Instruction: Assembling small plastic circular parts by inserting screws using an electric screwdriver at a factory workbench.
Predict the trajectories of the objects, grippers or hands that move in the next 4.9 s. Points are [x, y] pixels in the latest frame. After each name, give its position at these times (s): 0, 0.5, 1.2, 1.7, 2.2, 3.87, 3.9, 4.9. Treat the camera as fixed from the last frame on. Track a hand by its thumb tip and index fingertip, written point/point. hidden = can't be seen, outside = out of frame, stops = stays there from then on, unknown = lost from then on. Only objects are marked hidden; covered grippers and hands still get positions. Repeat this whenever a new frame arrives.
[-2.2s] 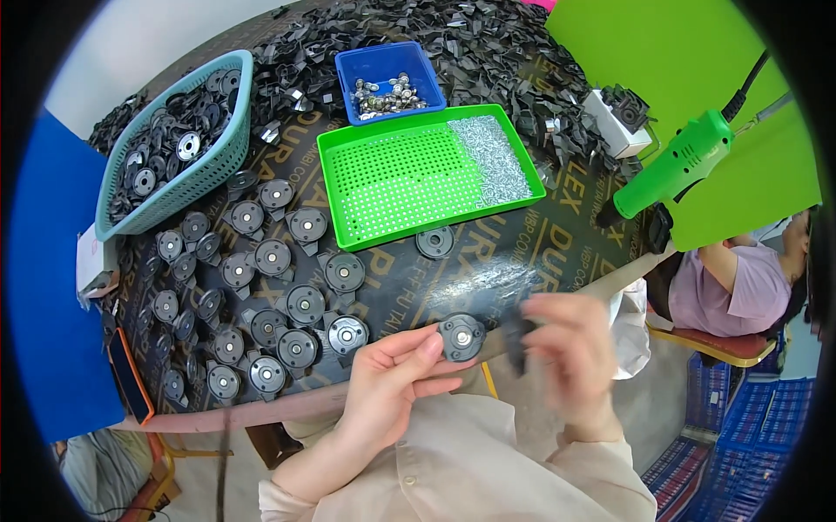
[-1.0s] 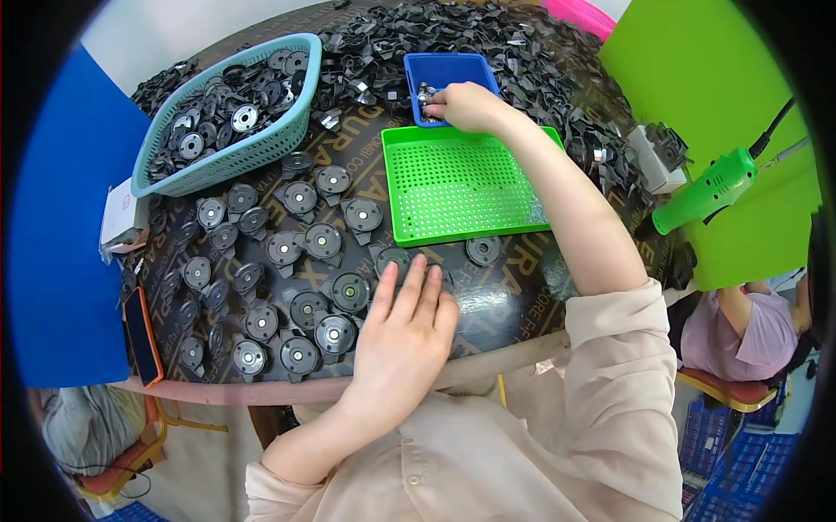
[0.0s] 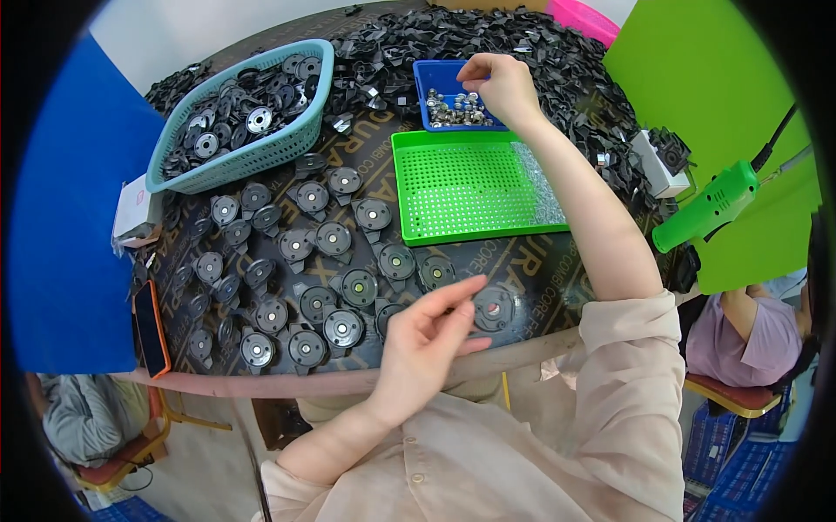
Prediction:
round black plastic part: [492, 308] [464, 297] [491, 347] [486, 331] [480, 336] [485, 314] [483, 315] [467, 323]
flat black plastic piece: hidden hidden hidden hidden hidden [515, 321] [507, 322] [476, 324]
left hand: [470, 307]/[478, 277] [434, 300]/[451, 280] [461, 339]/[478, 324] [467, 334]/[470, 310] [465, 343]/[462, 319] [465, 318]/[478, 304] [463, 318]/[476, 304] [447, 323]/[464, 320]
right hand: [466, 85]/[462, 78] [483, 322]/[479, 303] [510, 371]/[504, 363] [687, 231]/[688, 223] [646, 247]/[650, 224] [523, 334]/[531, 322] [516, 335]/[523, 322] [485, 329]/[487, 318]

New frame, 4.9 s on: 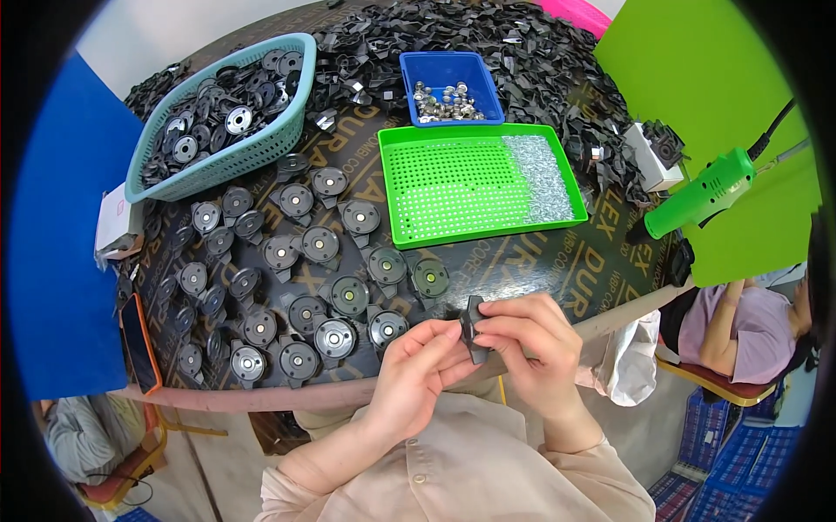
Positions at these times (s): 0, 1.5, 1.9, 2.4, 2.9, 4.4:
round black plastic part: [469, 329] [486, 356] [486, 349] stops
flat black plastic piece: [477, 329] [493, 358] hidden hidden hidden hidden
left hand: [447, 328]/[464, 324] [486, 377]/[485, 351] [473, 372]/[484, 356] [471, 366]/[478, 352] [464, 363]/[475, 352] [469, 369]/[480, 354]
right hand: [487, 334]/[489, 323] [504, 354]/[497, 341] [525, 327]/[521, 317] [529, 312]/[528, 303] [536, 309]/[532, 288] [527, 186]/[523, 177]

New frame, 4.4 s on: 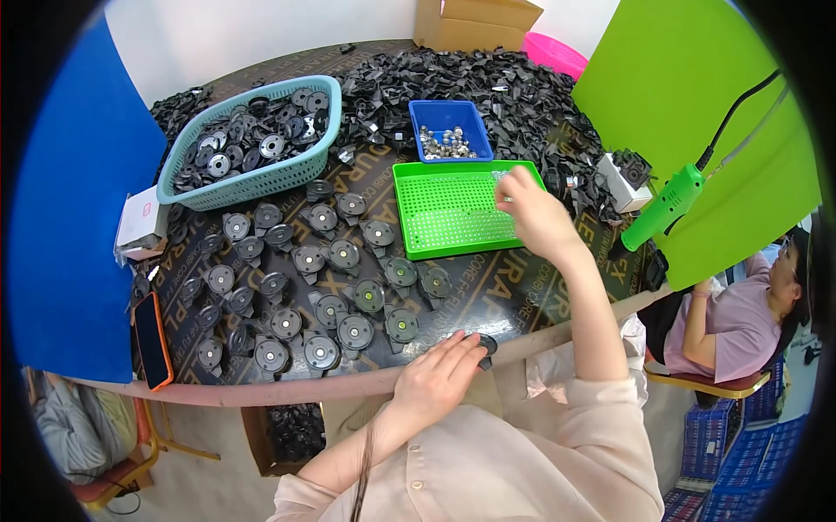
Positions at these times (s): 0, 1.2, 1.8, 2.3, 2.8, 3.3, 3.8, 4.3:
green electric screwdriver: [665, 207] [665, 207] [661, 221] [667, 244] [622, 185] [643, 181] [653, 198] [678, 240]
green perforated screw tray: [470, 209] [470, 209] [470, 209] [470, 209] [470, 209] [470, 209] [487, 217] [520, 229]
round black plastic part: [485, 346] [485, 348] [489, 345] [488, 343] [485, 347] [482, 343] [488, 314] [502, 317]
left hand: [470, 366]/[480, 348] [470, 370]/[482, 348] [474, 366]/[488, 343] [474, 363]/[489, 342] [488, 372]/[488, 345] [487, 373]/[486, 344] [497, 342]/[492, 316] [508, 343]/[507, 319]
right hand: [513, 211]/[509, 203] [660, 322]/[663, 320] [647, 246]/[655, 205] [657, 274]/[651, 214] [625, 168]/[619, 158] [630, 161]/[631, 161] [644, 177]/[646, 174] [675, 221]/[678, 215]

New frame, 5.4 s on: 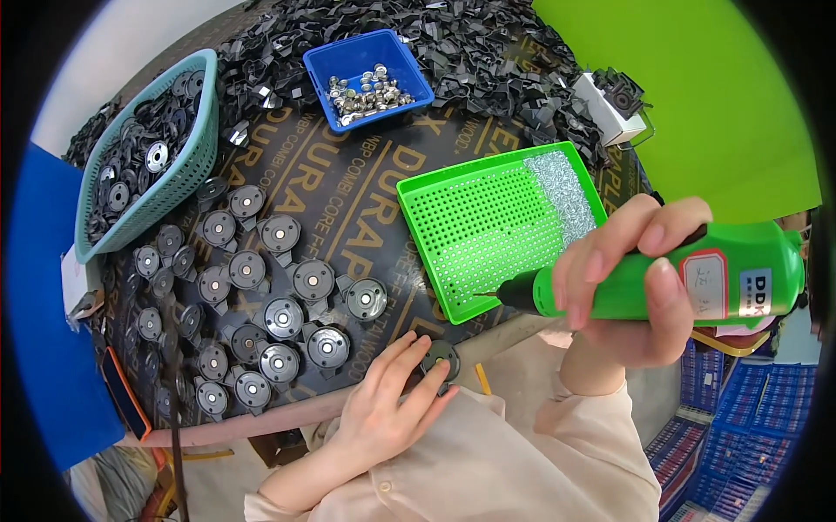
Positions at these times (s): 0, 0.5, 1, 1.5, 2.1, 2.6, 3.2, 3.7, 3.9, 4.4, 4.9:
green electric screwdriver: [666, 278] [616, 199] [602, 189] [598, 188] [628, 405] [603, 418] [615, 420] [618, 259] [613, 257] [596, 431] [543, 469]
left hand: [444, 391]/[444, 365] [439, 381]/[434, 354] [420, 378]/[429, 353] [416, 380]/[433, 358] [436, 383]/[432, 362] [436, 380]/[430, 360] [437, 377]/[428, 362] stops
right hand: [672, 266]/[655, 225] [579, 163]/[561, 142] [546, 154]/[542, 144] [540, 152]/[533, 144] [653, 422]/[649, 354] [595, 419]/[596, 362] [614, 419]/[625, 364] [587, 222]/[572, 193] [577, 219]/[565, 193] [618, 450]/[628, 386] [478, 480]/[493, 433]

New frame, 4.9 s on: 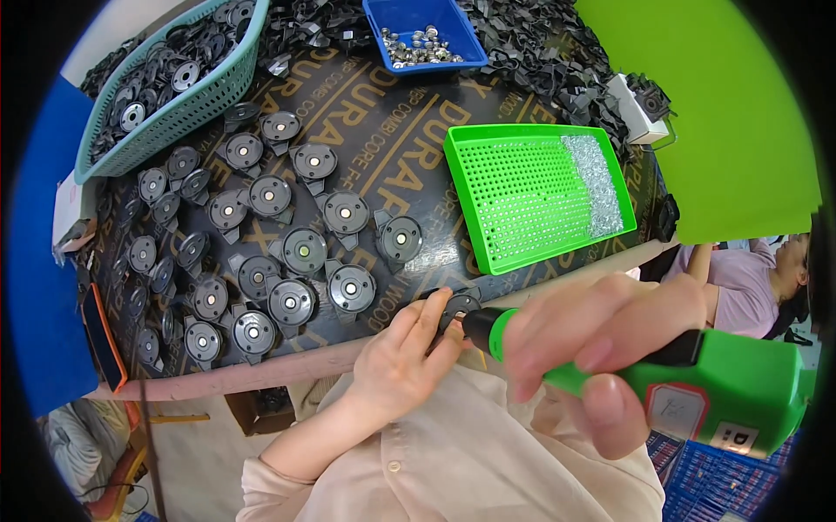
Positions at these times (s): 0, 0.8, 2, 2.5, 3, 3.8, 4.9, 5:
green electric screwdriver: [653, 376] [651, 155] [659, 382] [645, 405] [713, 353] [712, 355] [687, 224] [682, 222]
round black plastic part: [401, 239] [401, 239] [401, 239] [401, 239] [401, 239] hidden [464, 330] [463, 330]
left hand: [456, 338]/[450, 321] [461, 334]/[453, 317] [453, 338]/[452, 316] [444, 337]/[451, 315] [280, 449]/[256, 420] [496, 216]/[500, 216] [461, 336]/[470, 313] [461, 335]/[472, 313]
right hand: [575, 408]/[603, 341] [631, 122]/[607, 103] [650, 423]/[667, 366] [599, 447]/[626, 385] [734, 368]/[734, 333] [722, 366]/[720, 334] [661, 192]/[655, 169] [644, 186]/[641, 167]

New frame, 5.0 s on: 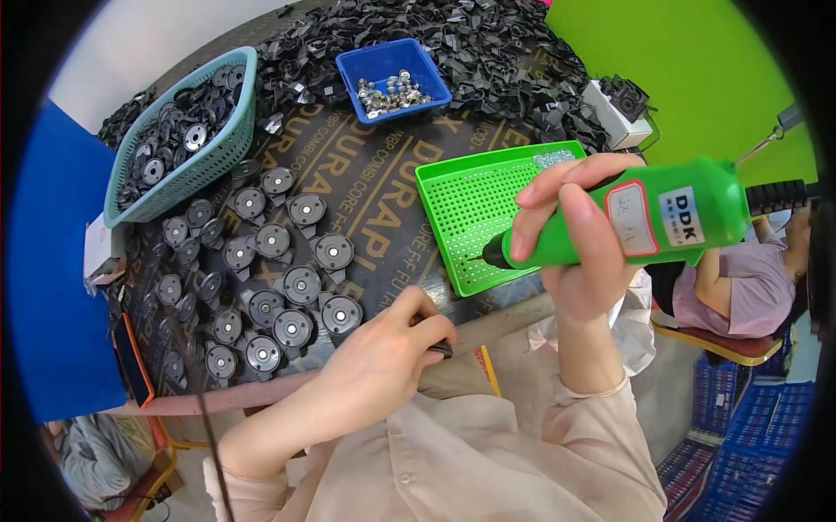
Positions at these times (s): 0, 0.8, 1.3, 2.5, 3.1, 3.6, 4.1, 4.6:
green electric screwdriver: [622, 218] [608, 215] [608, 350] [599, 214] [567, 359] [548, 384] [613, 241] [606, 239]
round black plastic part: [440, 348] [441, 329] [445, 333] stops
right hand: [569, 191]/[569, 173] [575, 184]/[570, 165] [590, 348]/[594, 296] [559, 184]/[550, 164] [549, 383]/[556, 319] [495, 406]/[503, 345] [600, 209]/[580, 179] [578, 206]/[567, 181]

